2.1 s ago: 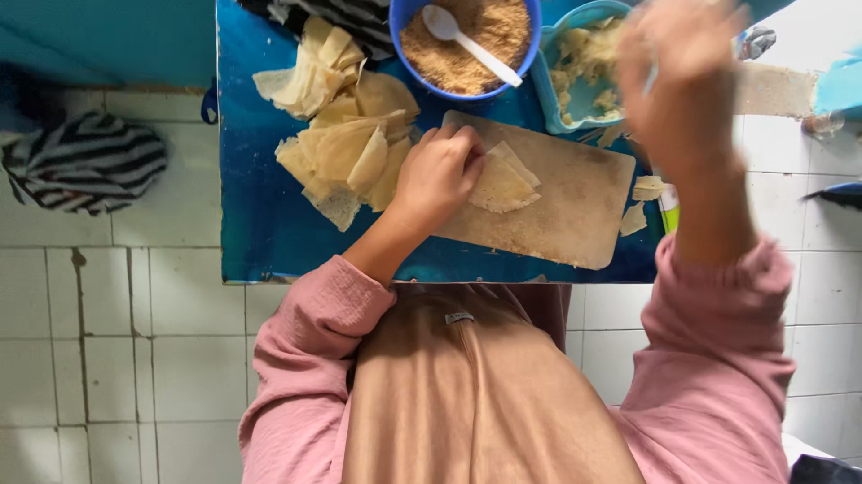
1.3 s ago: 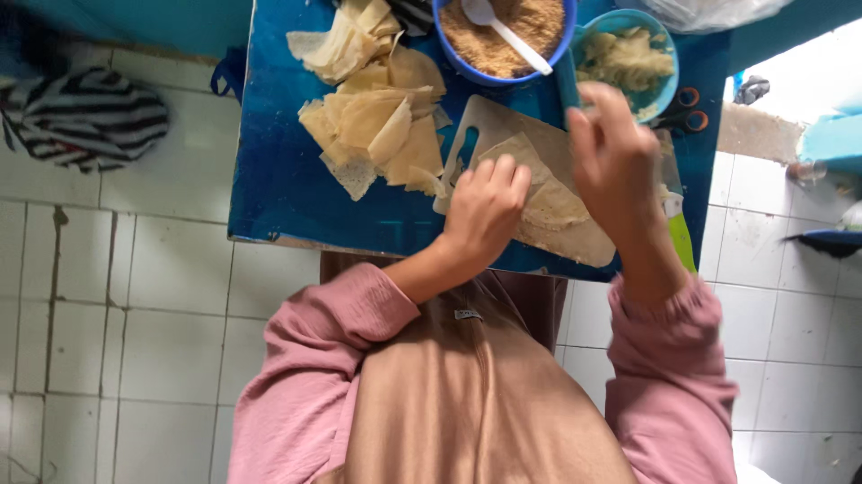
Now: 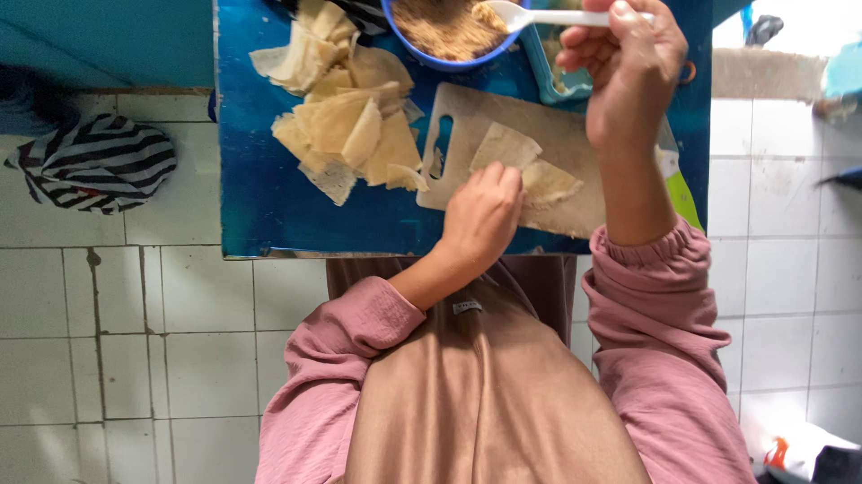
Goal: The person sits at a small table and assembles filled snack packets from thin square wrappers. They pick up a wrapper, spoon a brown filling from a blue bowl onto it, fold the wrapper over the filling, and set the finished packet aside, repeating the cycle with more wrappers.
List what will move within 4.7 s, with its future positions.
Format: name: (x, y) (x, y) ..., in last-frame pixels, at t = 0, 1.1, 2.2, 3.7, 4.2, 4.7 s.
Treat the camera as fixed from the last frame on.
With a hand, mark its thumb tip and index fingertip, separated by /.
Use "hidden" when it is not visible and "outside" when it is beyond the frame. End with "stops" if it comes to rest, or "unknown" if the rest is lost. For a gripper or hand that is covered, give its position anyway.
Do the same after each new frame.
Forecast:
white plastic spoon: (552, 17) (583, 201) outside stops
thin pastry wrapper: (547, 186) (530, 191) (546, 189) (527, 182) (527, 177) (526, 198)
left hand: (523, 193)/(511, 188) (509, 189)/(504, 167) (530, 191)/(527, 184) (522, 214)/(527, 192) (522, 193)/(521, 185) (520, 210)/(518, 203)
right hand: (628, 7)/(603, 6) (615, 225)/(599, 210) unknown

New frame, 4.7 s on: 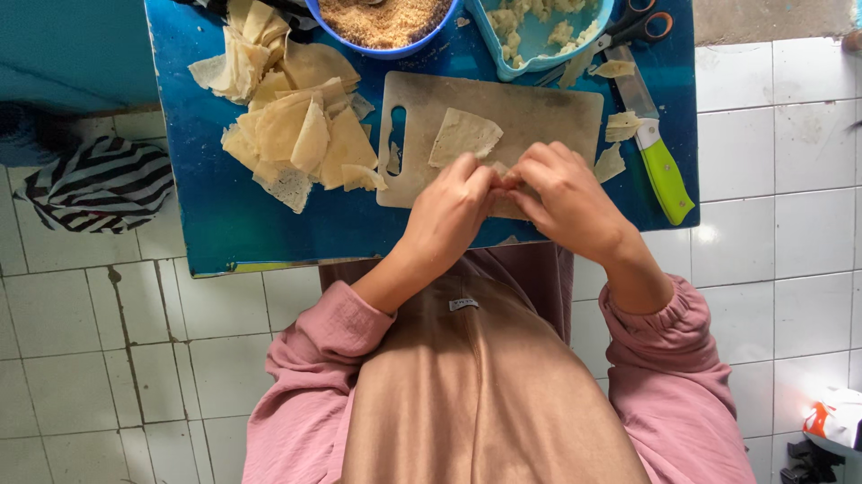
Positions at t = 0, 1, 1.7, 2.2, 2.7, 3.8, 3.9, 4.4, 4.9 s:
white plastic spoon: outside outside outside outside outside (483, 9) (503, 71) (497, 160) (517, 121)
thin pastry wrapper: (500, 179) (504, 184) (497, 167) (500, 146) hidden hidden hidden hidden hidden
thin pastry wrapper: (465, 137) (465, 137) (465, 137) (475, 136) (490, 124) (468, 146) stops
left hand: (495, 191)/(492, 185) (498, 189)/(503, 164) (468, 184)/(489, 152) (458, 148)/(446, 138) (490, 134)/(489, 82) (454, 160)/(440, 104) (447, 160)/(435, 107) (437, 158)/(431, 111) (451, 157)/(430, 101)
right hand: (512, 192)/(510, 182) (509, 190)/(510, 174) (509, 182)/(503, 163) (512, 151)/(513, 141) outside outside (614, 50)/(579, 54) (557, 184)/(538, 170) (605, 124)/(576, 121)

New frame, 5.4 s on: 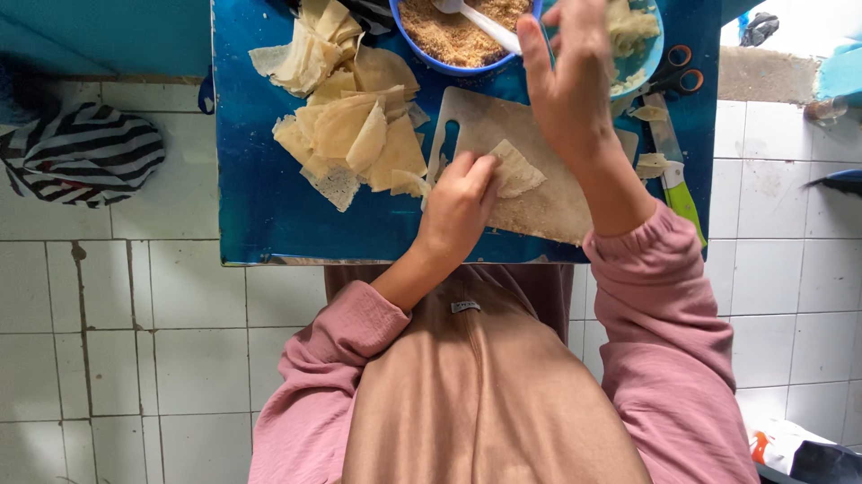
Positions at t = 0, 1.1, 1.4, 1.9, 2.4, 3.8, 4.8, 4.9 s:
thin pastry wrapper: (513, 171) (503, 163) (501, 163) (501, 159) (500, 157) (501, 142) (491, 119) (491, 118)
left hand: (496, 179)/(495, 161) (488, 188)/(495, 173) (493, 197)/(489, 184) (492, 176)/(484, 172) (488, 163)/(486, 157) (471, 162)/(486, 122) (464, 138)/(478, 104) (462, 133)/(473, 105)
right hand: (530, 30)/(547, 26) (513, 194)/(512, 181) (510, 184)/(515, 180) (508, 179)/(514, 171) (508, 168)/(513, 162) (520, 159)/(512, 131) (500, 127)/(504, 117) (500, 127)/(506, 117)

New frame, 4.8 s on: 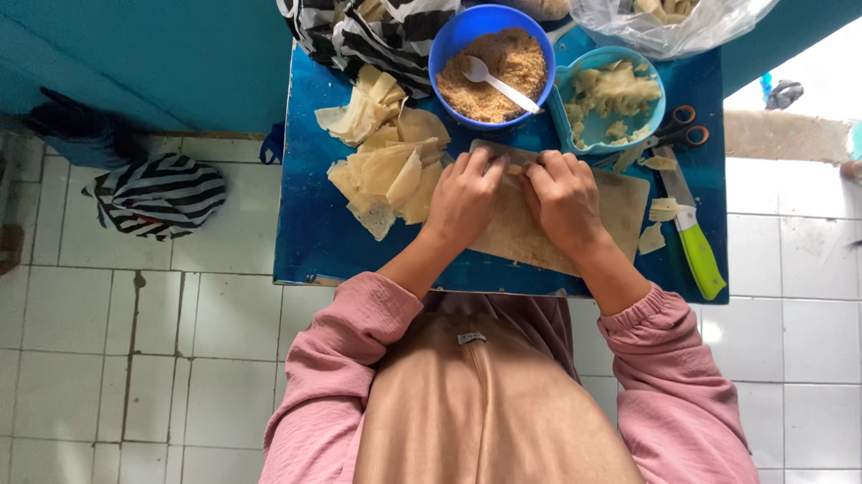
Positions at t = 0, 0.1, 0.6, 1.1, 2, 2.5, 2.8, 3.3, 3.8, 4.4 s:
folded stack of wrappers: (404, 179) (404, 179) (404, 179) (404, 175) (527, 186) (614, 219) (539, 221) (504, 247) (493, 225) (500, 217)
left hand: (490, 185)/(503, 157) (488, 181)/(499, 157) (498, 201)/(501, 182) (398, 192)/(391, 168) (493, 212)/(495, 183) (517, 219)/(524, 179) (495, 222)/(508, 185) (474, 209)/(522, 196) (482, 226)/(497, 191) (474, 240)/(457, 190)
right hand: (523, 176)/(527, 168) (523, 176)/(528, 167) outside (507, 160)/(504, 127) (544, 198)/(552, 180) (618, 234)/(634, 220) (550, 251)/(549, 233) (513, 271)/(514, 257) (497, 253)/(499, 242) (526, 205)/(519, 206)

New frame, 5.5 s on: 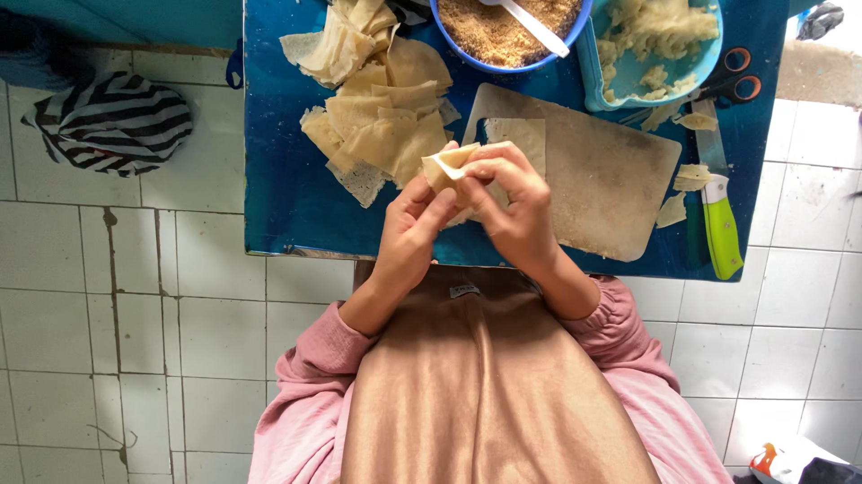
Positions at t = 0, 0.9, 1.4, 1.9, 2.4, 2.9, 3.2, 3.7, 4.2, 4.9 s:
folded stack of wrappers: (450, 169) (493, 201) (490, 185) (426, 203) (426, 203) (426, 203) (426, 203) (426, 203) (426, 203) (431, 192)
translucent pastry wrapper: (517, 141) (517, 141) (541, 150) (539, 130) stops
thin pastry wrapper: hidden hidden hidden (533, 167) (530, 166) (517, 162) (515, 159) (516, 170) (525, 157) (525, 157)
left hand: (443, 188)/(456, 153) (476, 192)/(478, 180) (477, 178)/(480, 168) (526, 173)/(512, 142) (500, 161)/(488, 151) (485, 141)/(478, 132) (506, 137)/(511, 128) (500, 169)/(497, 161) (382, 127)/(378, 118) (425, 197)/(419, 196)
right hand: (464, 185)/(467, 177) (528, 186)/(531, 164) (566, 182)/(555, 165) (559, 163)/(563, 158) (565, 153)/(570, 150) (549, 157)/(558, 153) (536, 168)/(535, 151) (533, 175)/(541, 165) (464, 207)/(461, 194) (453, 197)/(459, 193)

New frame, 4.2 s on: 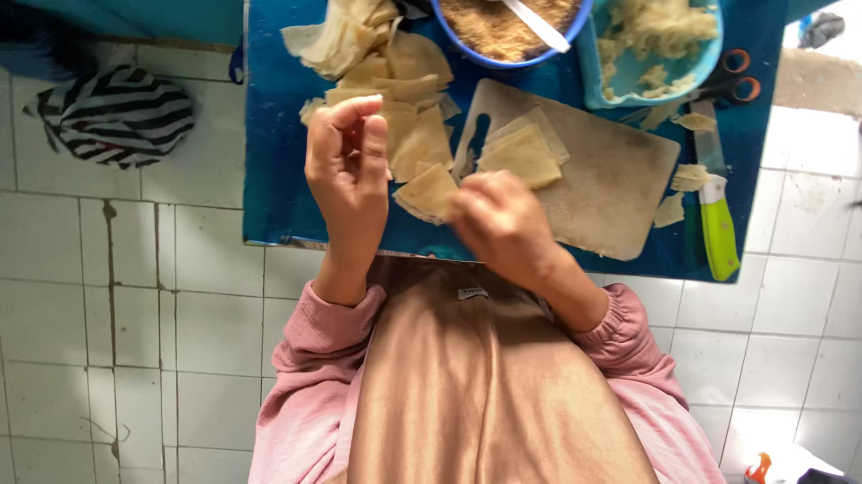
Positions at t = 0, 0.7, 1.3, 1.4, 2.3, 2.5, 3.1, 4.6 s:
folded stack of wrappers: (426, 194) (429, 187) (433, 204) (433, 204) (433, 204) (436, 197) (442, 183) (404, 88)
thin pastry wrapper: hidden hidden (444, 217) (462, 227) (527, 177) (523, 182) (523, 182) hidden
left hand: (382, 121)/(378, 112) (423, 193)/(417, 193) (439, 203)/(454, 192) (446, 213)/(455, 199) (512, 160)/(511, 159) (482, 174)/(488, 169) (423, 177)/(408, 156) (374, 121)/(357, 90)
right hand: (462, 204)/(459, 190) (452, 194)/(457, 191) (466, 255)/(462, 238) (488, 259)/(491, 233) (596, 185)/(600, 189) (659, 214)/(663, 208) (683, 196)/(681, 182) (437, 88)/(435, 85)

